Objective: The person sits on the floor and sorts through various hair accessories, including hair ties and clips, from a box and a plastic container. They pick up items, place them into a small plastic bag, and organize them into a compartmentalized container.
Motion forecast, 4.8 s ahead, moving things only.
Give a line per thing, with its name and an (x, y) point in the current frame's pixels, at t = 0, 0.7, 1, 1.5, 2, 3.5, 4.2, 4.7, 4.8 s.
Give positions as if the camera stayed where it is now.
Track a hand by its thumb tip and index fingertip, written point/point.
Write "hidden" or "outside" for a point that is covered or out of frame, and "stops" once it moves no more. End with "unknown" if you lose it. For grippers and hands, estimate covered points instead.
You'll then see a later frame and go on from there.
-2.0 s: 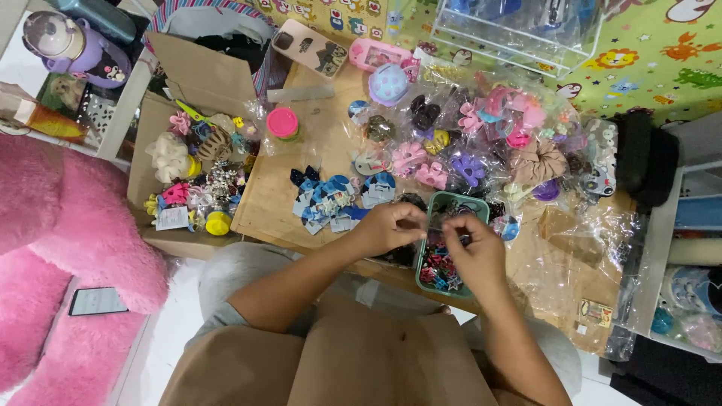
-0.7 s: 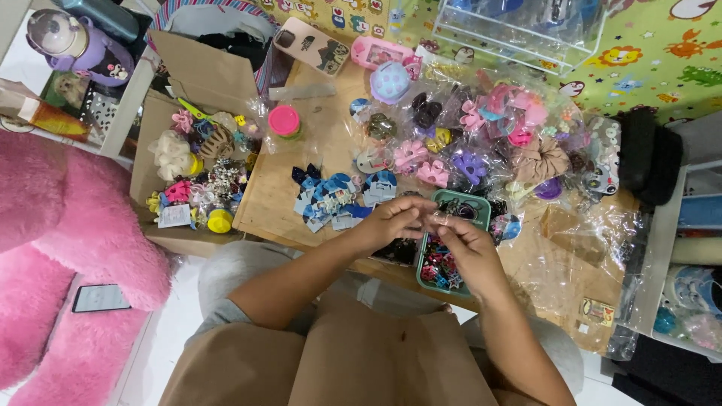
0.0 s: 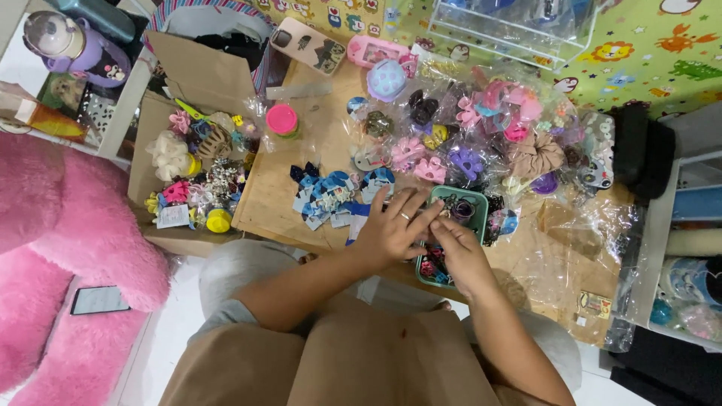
small clear plastic bag: (430, 226) (414, 232) (405, 230) (391, 231) (389, 230) (383, 220) stops
left hand: (427, 252)/(441, 205) (411, 238)/(417, 212) (404, 244)/(407, 216) (388, 240)/(386, 214) (382, 245)/(383, 218) (364, 223)/(363, 196) stops
right hand: (434, 220)/(416, 219) (423, 238)/(409, 230) (410, 244)/(402, 227) (412, 238)/(404, 224) (413, 246)/(398, 232) (413, 236)/(418, 223) (384, 248)/(391, 223) (391, 239)/(389, 235) (391, 241)/(386, 230)

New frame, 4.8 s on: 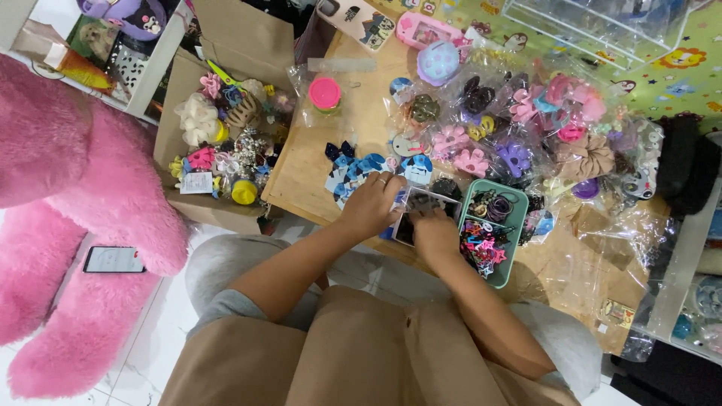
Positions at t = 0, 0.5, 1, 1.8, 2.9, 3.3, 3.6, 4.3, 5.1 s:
small clear plastic bag: (421, 204) (420, 208) (428, 211) (433, 219) (445, 225) (472, 213) (481, 228) (520, 225) (502, 229)
small black hair clip: hidden (447, 221) (459, 223) (434, 219) (441, 230) (471, 224) (475, 232) (510, 229) hidden
left hand: (399, 207)/(402, 180) (401, 207)/(407, 181) (410, 217)/(420, 191) (429, 229)/(437, 199) (457, 251)/(451, 203) (455, 210)/(442, 175) (468, 209)/(478, 212) (511, 200)/(518, 206) (500, 263)/(506, 193)
right hand: (419, 228)/(415, 218) (448, 227)/(447, 218) (464, 233)/(466, 224) (449, 227)/(444, 217) (438, 243)/(455, 228) (493, 229)/(496, 226) (497, 242)/(498, 235) (528, 242)/(536, 231) (525, 237)/(525, 240)

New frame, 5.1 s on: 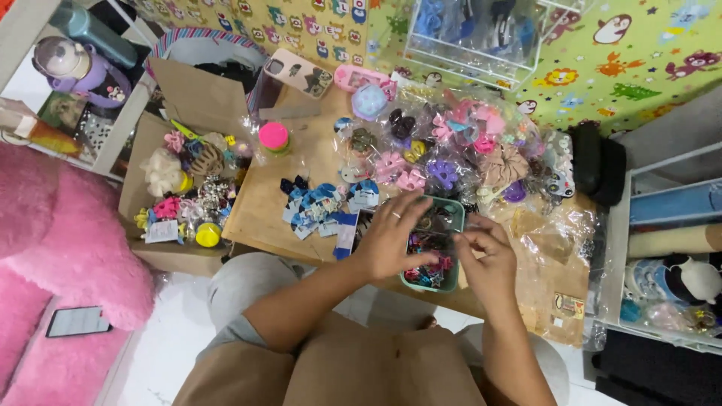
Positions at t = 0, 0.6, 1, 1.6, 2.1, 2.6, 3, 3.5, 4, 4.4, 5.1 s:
small clear plastic bag: (435, 231) (410, 235) (387, 229) (375, 228) (366, 223) (364, 221) (365, 222) (372, 228) (389, 235) (394, 239) (394, 231)
left hand: (438, 261)/(431, 198) (406, 252)/(414, 216) (384, 242)/(382, 208) (364, 244)/(363, 213) (355, 238)/(353, 208) (351, 235)/(348, 206) (351, 233)/(348, 204) (355, 237)/(356, 211) (398, 256)/(390, 223) (410, 252)/(393, 231) (409, 246)/(397, 211)
right hand: (457, 236)/(457, 239) (410, 241)/(414, 235) (416, 230)/(422, 210) (390, 247)/(388, 244) (380, 238)/(383, 239) (374, 254)/(379, 241) (376, 245)/(378, 245) (399, 236)/(396, 232) (408, 234)/(408, 225) (404, 236)/(409, 226) (393, 241)/(407, 226)

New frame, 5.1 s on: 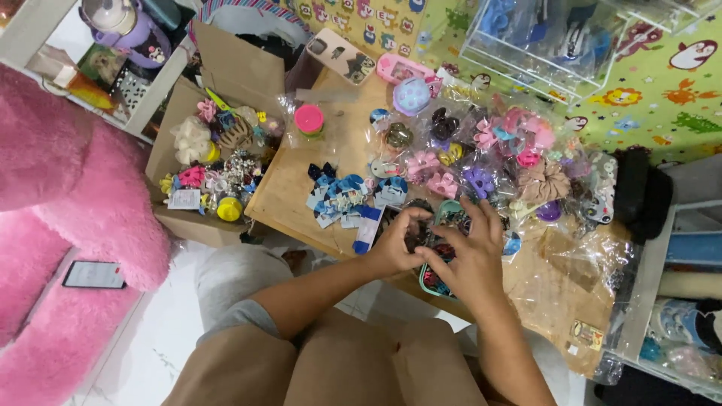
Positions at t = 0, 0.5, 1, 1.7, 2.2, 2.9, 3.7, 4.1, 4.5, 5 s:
small clear plastic bag: (422, 232) (431, 225) (423, 223) (427, 228) (430, 231) (414, 228) (382, 222) (385, 219) (389, 221) (394, 226)
left hand: (434, 249)/(428, 212) (422, 219)/(411, 188) (409, 202)/(424, 209) (418, 209)/(431, 211) (416, 209)/(429, 210) (409, 241)/(413, 212) (371, 229)/(366, 201) (367, 233)/(364, 203) (370, 234)/(368, 204) (376, 237)/(378, 208)
right hand: (421, 244)/(438, 230) (448, 234)/(445, 232) (430, 240)/(440, 222) (427, 246)/(431, 229) (448, 227)/(448, 226) (415, 231)/(417, 223) (398, 254)/(399, 241) (394, 248)/(392, 247) (394, 243)/(395, 247) (420, 243)/(420, 237)

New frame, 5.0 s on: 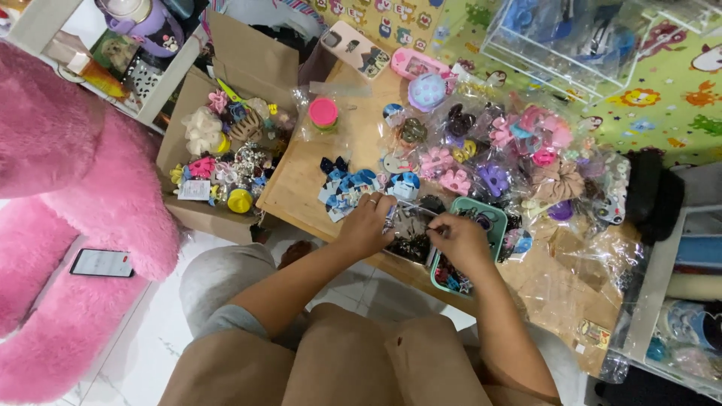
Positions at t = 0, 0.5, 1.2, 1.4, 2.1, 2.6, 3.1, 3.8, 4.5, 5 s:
small clear plastic bag: (407, 220) (433, 236) (460, 251) (462, 250) (469, 232) (461, 234) (461, 236) (458, 233) (451, 227) (423, 221)
small black hair clip: (433, 229) (455, 231) (469, 250) (467, 250) hidden hidden hidden hidden hidden hidden
left hand: (388, 231)/(392, 202) (438, 259)/(434, 223) (469, 272)/(466, 229) (470, 271)/(468, 228) (456, 226)/(451, 202) (449, 212)/(466, 211) (451, 215)/(470, 214) (448, 211)/(466, 213) (443, 245)/(453, 207) (417, 236)/(416, 205)
right hand: (433, 238)/(433, 232) (457, 236)/(459, 229) (480, 259)/(477, 254) (481, 253)/(479, 250) (487, 244)/(487, 236) (465, 248)/(473, 233) (468, 253)/(473, 236) (470, 246)/(468, 239) (437, 241)/(438, 238) (434, 234)/(440, 207)

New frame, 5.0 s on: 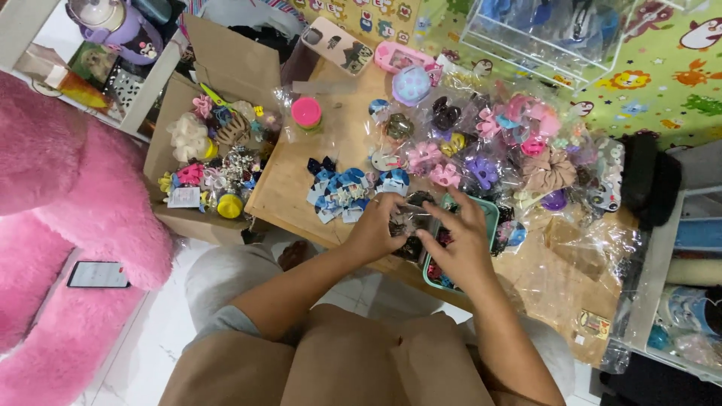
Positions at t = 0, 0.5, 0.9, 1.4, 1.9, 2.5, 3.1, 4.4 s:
small clear plastic bag: (410, 220) (393, 215) (395, 217) (396, 221) (413, 231) (443, 243) (443, 238) (454, 228)
small black hair clip: hidden hidden hidden (422, 233) (456, 230) (455, 245) hidden hidden
left hand: (405, 235)/(402, 203) (376, 223)/(370, 193) (376, 227)/(371, 198) (378, 228)/(376, 198) (413, 248)/(406, 214) (451, 261)/(447, 226) (455, 256)/(445, 220) (444, 235)/(449, 209)
right hand: (421, 233)/(425, 205) (407, 251)/(410, 241) (415, 243)/(411, 245) (423, 237)/(420, 231) (457, 240)/(461, 231) (467, 253)/(462, 244) (469, 235)/(461, 231) (464, 250)/(470, 234)

